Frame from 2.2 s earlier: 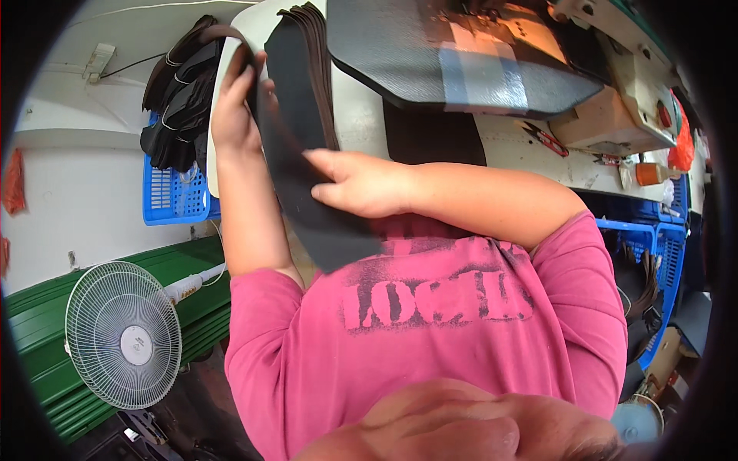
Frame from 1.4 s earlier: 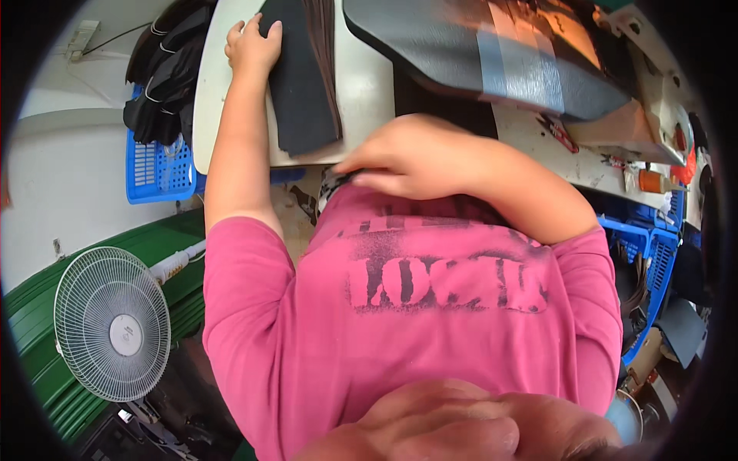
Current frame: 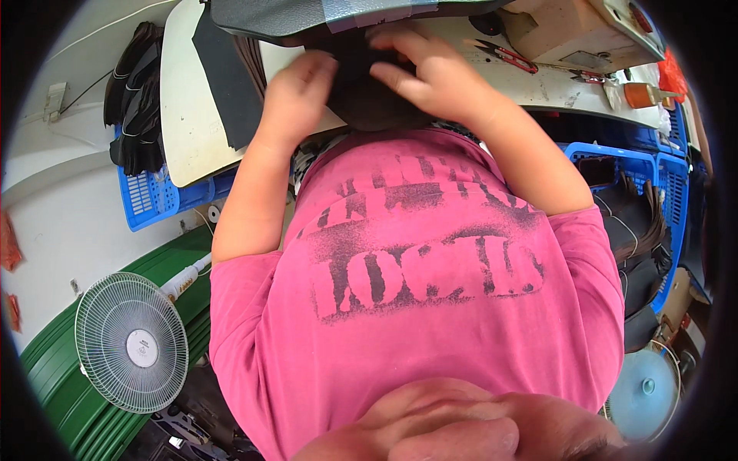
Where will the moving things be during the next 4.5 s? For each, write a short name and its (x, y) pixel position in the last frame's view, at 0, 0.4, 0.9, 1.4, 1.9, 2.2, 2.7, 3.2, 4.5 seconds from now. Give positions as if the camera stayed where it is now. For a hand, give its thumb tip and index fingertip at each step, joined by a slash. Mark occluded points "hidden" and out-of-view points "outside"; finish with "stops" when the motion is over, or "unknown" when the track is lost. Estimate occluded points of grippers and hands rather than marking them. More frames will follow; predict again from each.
black leather panel: (355, 71) (95, 66) (275, 82) (371, 66) (383, 59) (388, 59) (403, 46) outside outside
left hand: (325, 67)/(329, 58) (64, 124)/(52, 122) outside outside outside outside outside outside outside
right hand: (379, 80)/(375, 56) (379, 101)/(366, 76) (317, 206)/(312, 184) (420, 106)/(358, 94) (431, 123)/(373, 114) (442, 151)/(388, 140) (461, 115)/(411, 108) (445, 60)/(407, 75) (407, 61)/(374, 70)

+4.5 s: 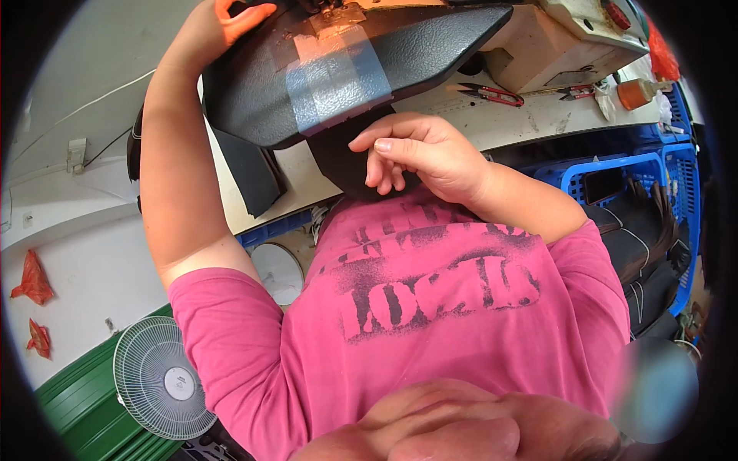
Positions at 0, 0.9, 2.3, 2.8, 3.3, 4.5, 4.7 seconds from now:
black leather panel: (256, 16) (217, 189) (265, 185) stops
black leather panel: (340, 156) (340, 156) (347, 138) (280, 210) (305, 182) (349, 152) (349, 144)
left hand: (268, 15)/(264, 4) (178, 131)/(164, 116) (365, 185)/(367, 168) (289, 238)/(292, 263) (263, 51)/(285, 34) (320, 45)/(308, 21) (318, 40)/(308, 15)
right hand: (380, 141)/(355, 151) (257, 208)/(237, 164) (395, 176)/(394, 168) (364, 181)/(335, 137) (351, 251)/(340, 236) (397, 220)/(355, 202) (401, 209)/(357, 195)

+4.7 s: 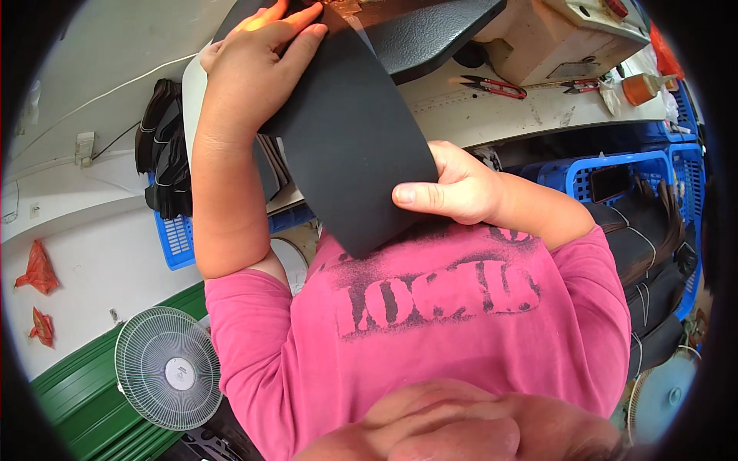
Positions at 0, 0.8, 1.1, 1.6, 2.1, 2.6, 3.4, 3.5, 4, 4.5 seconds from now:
black leather panel: (344, 127) (334, 82) (319, 55) (238, 7) (244, 14) (249, 162) (252, 134) (251, 142) (238, 145) (238, 145)
left hand: (319, 31)/(309, 9) (315, 38)/(309, 20) (330, 68)/(304, 30) (299, 40)/(275, 16) (276, 17)/(266, 6) (194, 195)/(210, 147) (232, 92)/(221, 88) (228, 95)/(218, 93) (334, 179)/(330, 162) (365, 182)/(366, 160)
right hand: (397, 193)/(355, 180) (403, 117)/(371, 143) (381, 98)/(352, 137) (376, 134)/(355, 149) (379, 135)/(359, 147) (287, 206)/(256, 192) (274, 175)/(271, 164) (273, 185)/(269, 177) (406, 182)/(392, 154) (396, 171)/(388, 152)

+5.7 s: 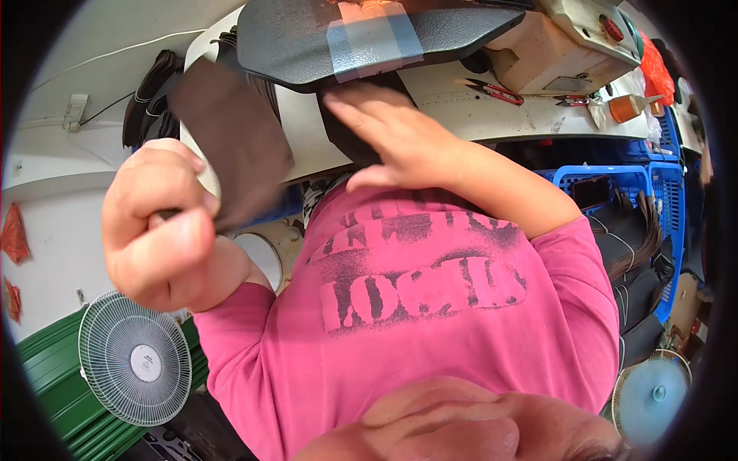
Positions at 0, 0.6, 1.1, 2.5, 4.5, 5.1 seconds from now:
black leather panel: (234, 138) (342, 124) (351, 116) (361, 73) (239, 183) (252, 116)
left hand: (173, 212)/(187, 191) (354, 11)/outside (375, 14)/outside (359, 22)/(352, 2) (189, 131)/(213, 95) (233, 63)/(219, 62)
right hand: (356, 180)/(330, 106) (402, 126)/(360, 126) (419, 141)/(379, 132) (426, 122)/(406, 134) (277, 205)/(251, 199) (266, 156)/(264, 140)

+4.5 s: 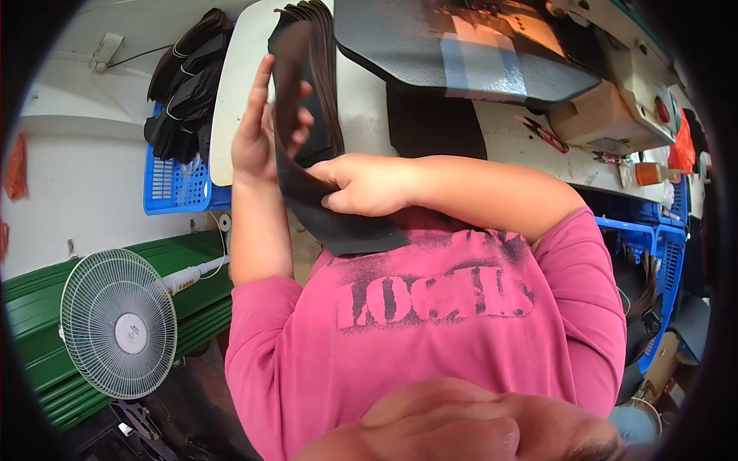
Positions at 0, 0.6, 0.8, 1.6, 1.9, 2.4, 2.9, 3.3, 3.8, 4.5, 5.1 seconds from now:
black leather panel: (294, 167) (302, 96) (300, 100) (374, 126) stops
black leather panel: (434, 124) (434, 124) (434, 124) (411, 115) (240, 53) (334, 123) (408, 142) (417, 134) (426, 135) (425, 103) (431, 48)
left hand: (248, 96)/(280, 65) (289, 39)/(273, 34) (276, 45)/(260, 43) (418, 157)/(419, 147) (215, 102)/(202, 93) outside (485, 48)/(469, 25) (488, 40)/(467, 17) (482, 38)/(467, 16) (466, 34)/(456, 17) (468, 62)/(442, 22)
right hand: (330, 200)/(299, 187) (316, 144)/(312, 126) (329, 170)/(318, 161) (462, 177)/(456, 139) (463, 175)/(459, 119) (409, 222)/(370, 214) (477, 229)/(438, 213) (491, 218)/(451, 197) (501, 231)/(472, 218) (521, 176)/(485, 166) (497, 108)/(455, 120)

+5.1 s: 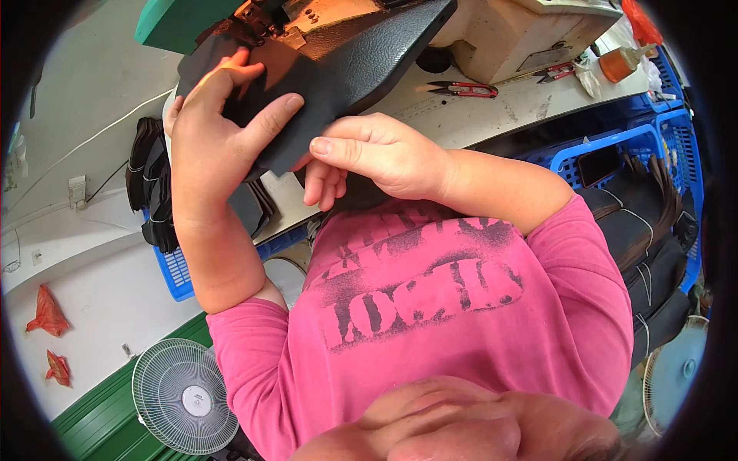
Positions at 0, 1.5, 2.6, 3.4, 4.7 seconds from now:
black leather panel: (283, 86) (237, 243) (216, 203) (216, 203) hidden
black leather panel: (347, 136) (347, 136) (347, 136) (310, 138) (323, 167)
left hand: (289, 100)/(254, 73) (181, 229)/(196, 185) (220, 149)/(210, 139) (293, 189)/(293, 180) (271, 71)/(266, 53)
right hand: (316, 145)/(295, 175) (272, 270)/(242, 260) (314, 217)/(303, 212) (361, 170)/(340, 127) (377, 231)/(332, 227)

